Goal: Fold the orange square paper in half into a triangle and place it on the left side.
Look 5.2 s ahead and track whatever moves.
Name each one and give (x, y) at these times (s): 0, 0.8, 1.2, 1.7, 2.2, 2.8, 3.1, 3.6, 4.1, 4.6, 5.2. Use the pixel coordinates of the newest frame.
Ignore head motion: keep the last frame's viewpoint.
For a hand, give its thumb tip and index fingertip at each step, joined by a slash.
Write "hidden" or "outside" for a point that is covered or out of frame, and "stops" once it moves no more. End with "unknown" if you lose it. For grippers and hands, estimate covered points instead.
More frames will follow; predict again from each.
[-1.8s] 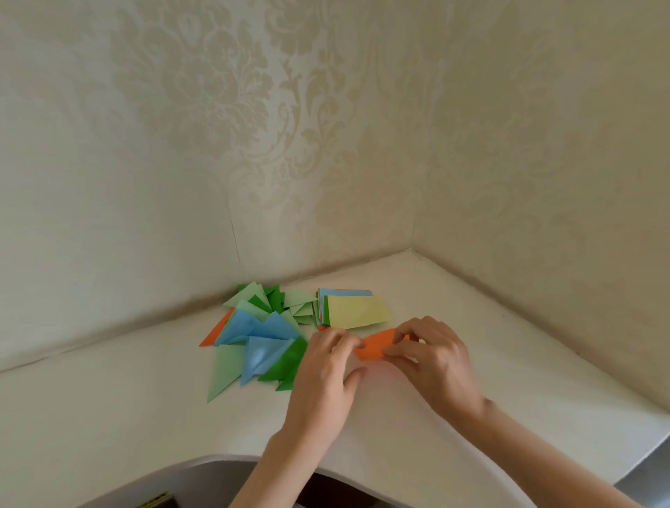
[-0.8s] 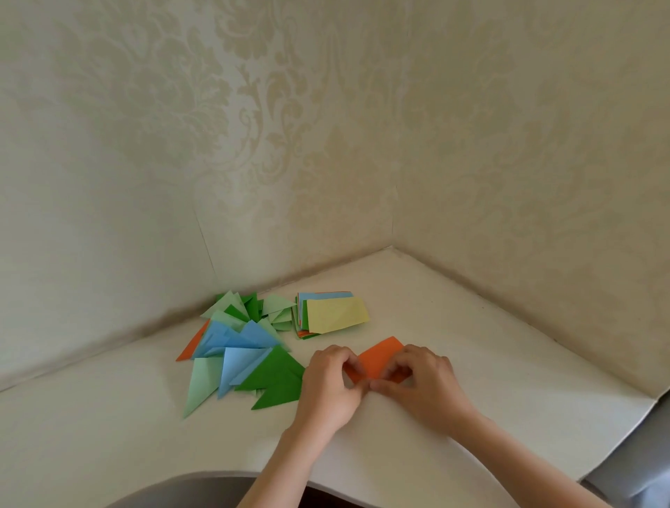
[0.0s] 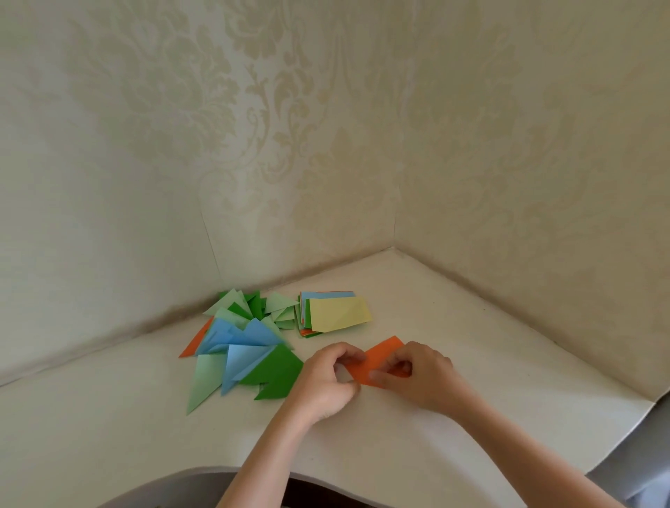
orange paper: (377, 362) (391, 381) (389, 375) (390, 368) (395, 375) (406, 386) (392, 381) (388, 368) (397, 379) (405, 390) (285, 389)
left hand: (355, 381)/(369, 355) (378, 385)/(374, 383) (382, 375)/(365, 373) (377, 379)/(365, 368) (356, 371)/(372, 373) (382, 391)/(387, 391) (368, 382)/(369, 386) (371, 374)/(370, 370) (344, 381)/(364, 370) (373, 372)/(379, 354) (293, 378)/(294, 371)
right hand: (368, 373)/(378, 374) (398, 389)/(401, 393) (389, 383)/(401, 389) (384, 387)/(395, 362) (403, 391)/(394, 350) (400, 387)/(397, 380) (388, 383)/(393, 386) (385, 380)/(402, 373) (402, 384)/(404, 373) (398, 385)/(403, 372) (374, 312)/(373, 307)

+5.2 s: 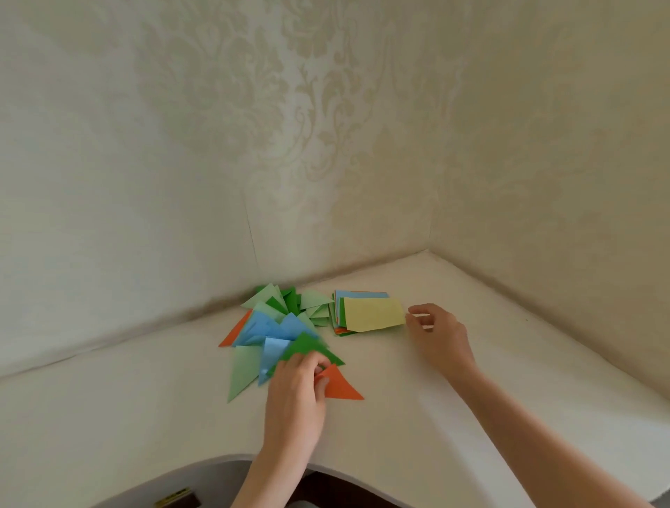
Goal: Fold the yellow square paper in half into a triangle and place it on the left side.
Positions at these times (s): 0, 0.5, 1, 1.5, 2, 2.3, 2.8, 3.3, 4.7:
orange paper: (338, 385) (358, 388) stops
yellow paper: (374, 313) (387, 319) (436, 362) (433, 361) (437, 359) (433, 359) (430, 366) (428, 367) (445, 381)
left hand: (328, 376)/(330, 368) (355, 367)/(361, 345) (420, 387)/(422, 387) (433, 384)/(430, 383) (427, 385)/(425, 380) (417, 387)/(427, 378) (420, 388)/(427, 385) (426, 382)/(425, 382) (464, 406)/(432, 380)
right hand: (411, 315)/(409, 310) (416, 314)/(421, 311) (467, 357)/(468, 351) (454, 396)/(436, 389) (448, 398)/(434, 392) (421, 395)/(426, 389) (436, 397)/(443, 393) (437, 395)/(442, 399) (460, 390)/(450, 383)

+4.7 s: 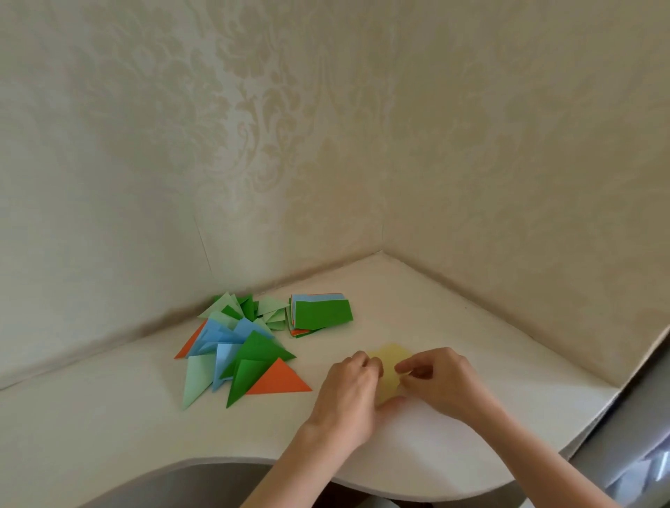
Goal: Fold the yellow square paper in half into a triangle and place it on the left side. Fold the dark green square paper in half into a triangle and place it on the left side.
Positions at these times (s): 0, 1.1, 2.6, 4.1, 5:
yellow paper: (389, 369) (370, 367) (313, 384) (283, 376) (283, 376)
dark green paper: (322, 313) (322, 313) (322, 313) (390, 358) (388, 360)
left hand: (405, 389)/(379, 369) (363, 379)/(347, 378) (303, 378)/(299, 370) (377, 376)/(380, 371) (380, 382)/(379, 350)
right hand: (403, 376)/(394, 370) (373, 368)/(394, 373) (363, 325)/(372, 327) (416, 342)/(412, 342) (389, 386)/(387, 381)

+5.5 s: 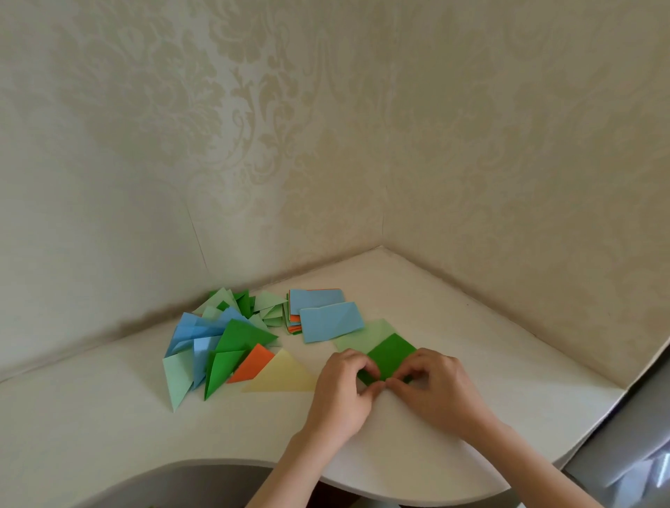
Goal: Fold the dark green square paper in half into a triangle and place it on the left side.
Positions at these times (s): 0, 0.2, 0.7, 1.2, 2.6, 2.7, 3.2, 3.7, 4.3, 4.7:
dark green paper: (388, 357) (384, 360) (385, 362) (387, 373) (396, 380) (398, 382) (374, 387) (373, 384) (371, 388) (377, 386)
left hand: (385, 379)/(380, 373) (378, 378)/(376, 359) (366, 387)/(383, 358) (372, 389)/(378, 387) (403, 389)/(381, 377) (421, 402)/(382, 384) (359, 404)/(355, 400) (370, 389)/(355, 376) (338, 387)/(342, 379) (373, 380)/(363, 358)
right hand: (387, 382)/(393, 384) (387, 383)/(391, 374) (384, 382)/(389, 377) (398, 392)/(398, 383) (430, 377)/(407, 365) (424, 382)/(411, 375) (388, 395)/(390, 391) (375, 386)/(398, 391) (401, 394)/(401, 384) (400, 394)/(401, 386)

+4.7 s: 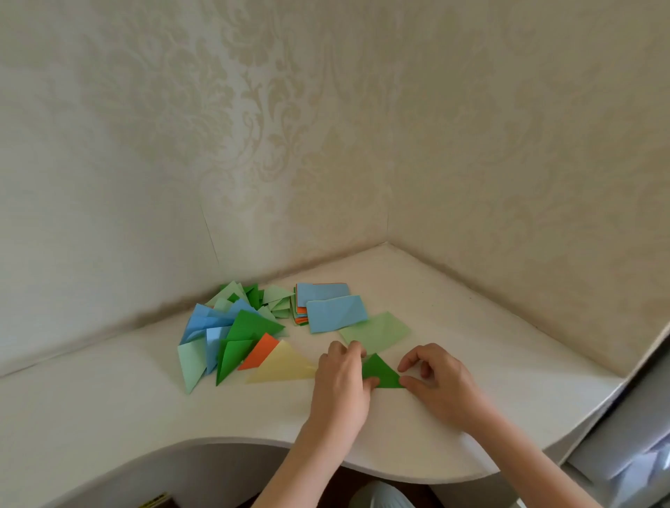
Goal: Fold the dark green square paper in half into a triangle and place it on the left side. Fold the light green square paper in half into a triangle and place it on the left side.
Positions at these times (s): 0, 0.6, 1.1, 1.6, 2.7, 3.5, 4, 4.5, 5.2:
dark green paper: (380, 373) (294, 349) (292, 343) (286, 338) stops
light green paper: (375, 332) (361, 333) (364, 334) (395, 347) (396, 353) (373, 351) (376, 349) (381, 354) (387, 364)
left hand: (376, 368)/(366, 347) (284, 343)/(283, 335) (279, 350)/(287, 334) (383, 368)/(383, 359) (370, 370)/(382, 362) (359, 373)/(367, 372) (376, 356)/(369, 344) (368, 363)/(362, 350) (407, 385)/(374, 374)
right hand: (402, 381)/(403, 373) (357, 357)/(362, 330) (369, 353)/(371, 351) (391, 368)/(392, 374) (402, 376)/(394, 361) (388, 371)/(384, 369) (377, 364)/(388, 369) (384, 369)/(384, 335) (405, 368)/(392, 360)

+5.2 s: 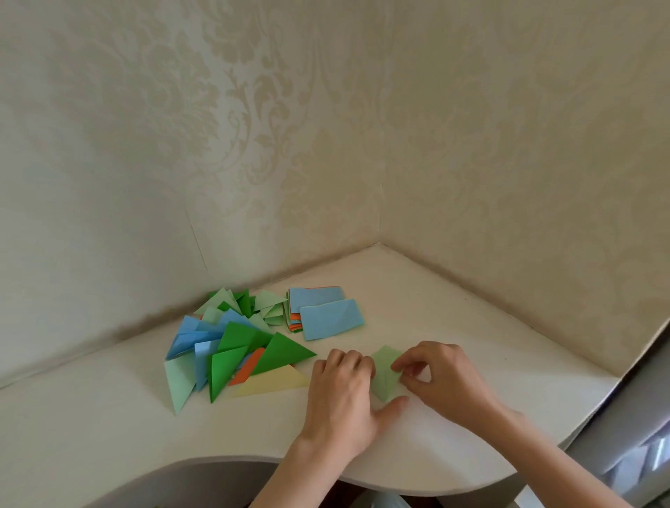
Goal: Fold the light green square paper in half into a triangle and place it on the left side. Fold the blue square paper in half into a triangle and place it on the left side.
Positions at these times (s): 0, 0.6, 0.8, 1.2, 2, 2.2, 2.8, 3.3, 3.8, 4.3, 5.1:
light green paper: (386, 373) (371, 369) (370, 366) (368, 373) (373, 370) (356, 368) (287, 366) (299, 365) stops
blue paper: (331, 318) (331, 318) (331, 318) (331, 318) (331, 318) (331, 318) (321, 322) (330, 317) (382, 345) (386, 354) (382, 362)
light green paper: hidden hidden hidden hidden hidden hidden hidden (322, 339) (340, 322) stops
left hand: (407, 393)/(372, 382) (367, 377)/(351, 383) (369, 375)/(354, 382) (352, 377)/(348, 367) (368, 367)/(360, 343) (345, 359)/(347, 344) (274, 361)/(275, 351) (280, 362)/(289, 342) (361, 372)/(369, 354) (378, 375)/(377, 364) (355, 378)/(375, 356)
right hand: (404, 375)/(391, 367) (377, 369)/(386, 369) (370, 370)/(389, 371) (384, 374)/(395, 364) (393, 371)/(396, 370) (379, 354)/(383, 352) (307, 333)/(316, 310) (333, 335)/(338, 333) (381, 371)/(390, 364) (386, 374)/(389, 374) (395, 370)/(389, 365)

